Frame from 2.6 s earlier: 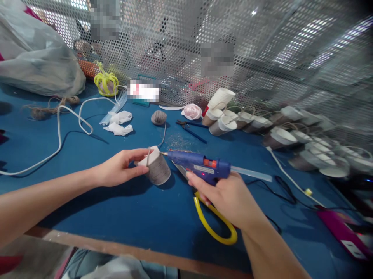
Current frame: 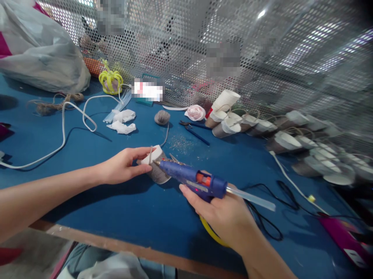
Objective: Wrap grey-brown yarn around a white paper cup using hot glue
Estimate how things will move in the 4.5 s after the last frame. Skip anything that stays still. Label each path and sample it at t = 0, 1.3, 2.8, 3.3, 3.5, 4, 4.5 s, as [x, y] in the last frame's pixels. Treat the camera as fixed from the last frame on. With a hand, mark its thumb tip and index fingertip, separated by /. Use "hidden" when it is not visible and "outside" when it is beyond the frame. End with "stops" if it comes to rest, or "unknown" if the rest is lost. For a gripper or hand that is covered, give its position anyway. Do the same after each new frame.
yarn-wrapped white paper cup: [157, 166] [158, 171] [160, 172] [160, 173] [161, 174] [166, 180] [159, 175]
blue hot glue gun: [194, 180] [200, 146] [202, 150] stops
left hand: [154, 167]/[163, 154] [152, 171]/[163, 151] [153, 171]/[155, 169] [152, 173]/[156, 170] [151, 175]/[153, 174] [151, 177]/[147, 177] [158, 185]/[157, 178]
right hand: [184, 183]/[183, 184] [202, 147]/[200, 155] [174, 150]/[175, 159] [170, 151]/[173, 161] [170, 151]/[171, 160] [173, 152]/[173, 163] [167, 157]/[167, 163]

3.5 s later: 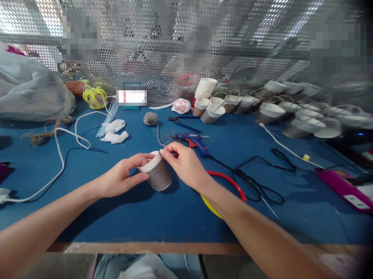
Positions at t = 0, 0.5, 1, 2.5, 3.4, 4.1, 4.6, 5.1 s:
yarn-wrapped white paper cup: [157, 172] [161, 176] [156, 173] [155, 178] [154, 173] [157, 169] [154, 163] [152, 160]
blue hot glue gun: [192, 140] [192, 140] [192, 140] [192, 140] [192, 140] [189, 139] [198, 126] [191, 152]
left hand: [148, 175]/[150, 174] [148, 177]/[144, 178] [157, 183]/[155, 176] [155, 174]/[153, 178] [152, 174]/[152, 177] [149, 170]/[147, 176] [147, 165]/[144, 172] [146, 160]/[143, 167]
right hand: [161, 150]/[165, 157] [163, 149]/[166, 159] [159, 155]/[161, 160] [156, 160]/[159, 167] [158, 161]/[161, 168] [192, 140]/[196, 143] [194, 141]/[195, 136] [179, 162]/[179, 162]

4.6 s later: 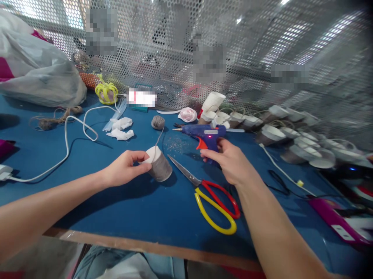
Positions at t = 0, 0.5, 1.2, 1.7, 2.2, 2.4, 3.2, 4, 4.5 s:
blue hot glue gun: [205, 136] [197, 159] [190, 169] [188, 171] [186, 173] [188, 173] [191, 167] [191, 169] [189, 171]
right hand: [199, 149]/[200, 145] [184, 167]/[183, 167] [183, 172]/[180, 177] stops

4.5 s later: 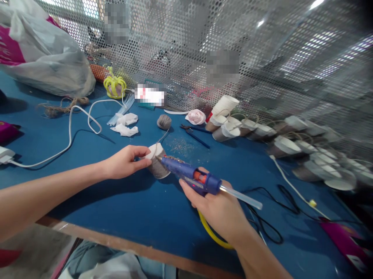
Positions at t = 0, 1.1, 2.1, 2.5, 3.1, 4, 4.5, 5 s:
blue hot glue gun: [194, 176] [198, 171] [199, 169] [199, 171] [200, 168] [209, 149] [204, 151] [210, 159]
left hand: [152, 161]/[148, 166] [152, 161]/[148, 166] [152, 161]/[148, 166] [152, 161]/[150, 166] [152, 161]/[149, 167] [149, 158]/[148, 163] [151, 163]/[152, 165] [150, 168]/[154, 169]
right hand: [187, 176]/[183, 181] [190, 178]/[185, 178] [191, 180]/[182, 180] [194, 185]/[185, 178] [191, 179]/[186, 185] [200, 151]/[203, 158] [200, 148]/[202, 159] [161, 139]/[156, 144]

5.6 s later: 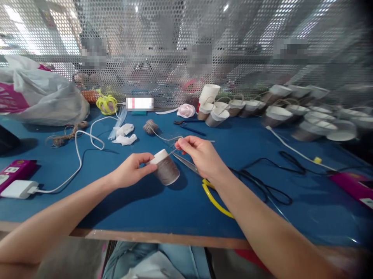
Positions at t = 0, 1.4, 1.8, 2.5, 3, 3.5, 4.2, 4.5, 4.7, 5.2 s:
grey-brown yarn ball: [151, 127] [153, 127] [153, 127] [153, 127] [153, 127] [153, 127] [153, 122] [160, 111] [163, 110] [163, 110]
left hand: [158, 165]/[156, 170] [161, 174]/[162, 172] [167, 177]/[162, 173] [163, 172]/[159, 175] [165, 174]/[161, 174] [162, 172]/[160, 176] [163, 178]/[163, 181] [162, 173]/[158, 179] [159, 166]/[156, 171] [159, 166]/[155, 170]
right hand: [177, 139]/[176, 146] [172, 147]/[173, 157] [169, 150]/[172, 158] [168, 153]/[170, 160] [166, 155]/[167, 161] [168, 152]/[168, 157] [147, 122]/[148, 122] [158, 119]/[159, 118] [175, 120]/[176, 128] [203, 152]/[203, 150]

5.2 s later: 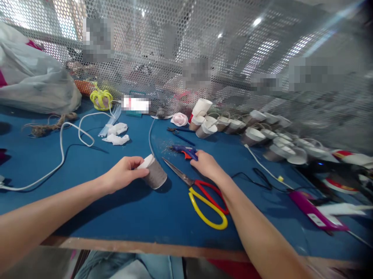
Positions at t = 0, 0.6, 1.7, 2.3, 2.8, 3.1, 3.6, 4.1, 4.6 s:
yarn-wrapped white paper cup: [153, 172] [152, 171] [151, 163] stops
blue hot glue gun: [188, 152] [192, 160] [184, 167] [180, 169] [178, 171] [179, 170] [178, 171] [177, 173] [176, 174]
left hand: [151, 170]/[146, 174] [150, 167]/[146, 171] [147, 164]/[144, 168] stops
right hand: [192, 160]/[192, 159] [181, 172]/[176, 174] [173, 175]/[181, 189] [172, 174]/[171, 177] [170, 179]/[171, 179] [170, 177]/[171, 180] [171, 176]/[172, 178] [171, 177]/[170, 178] [171, 177]/[168, 179]

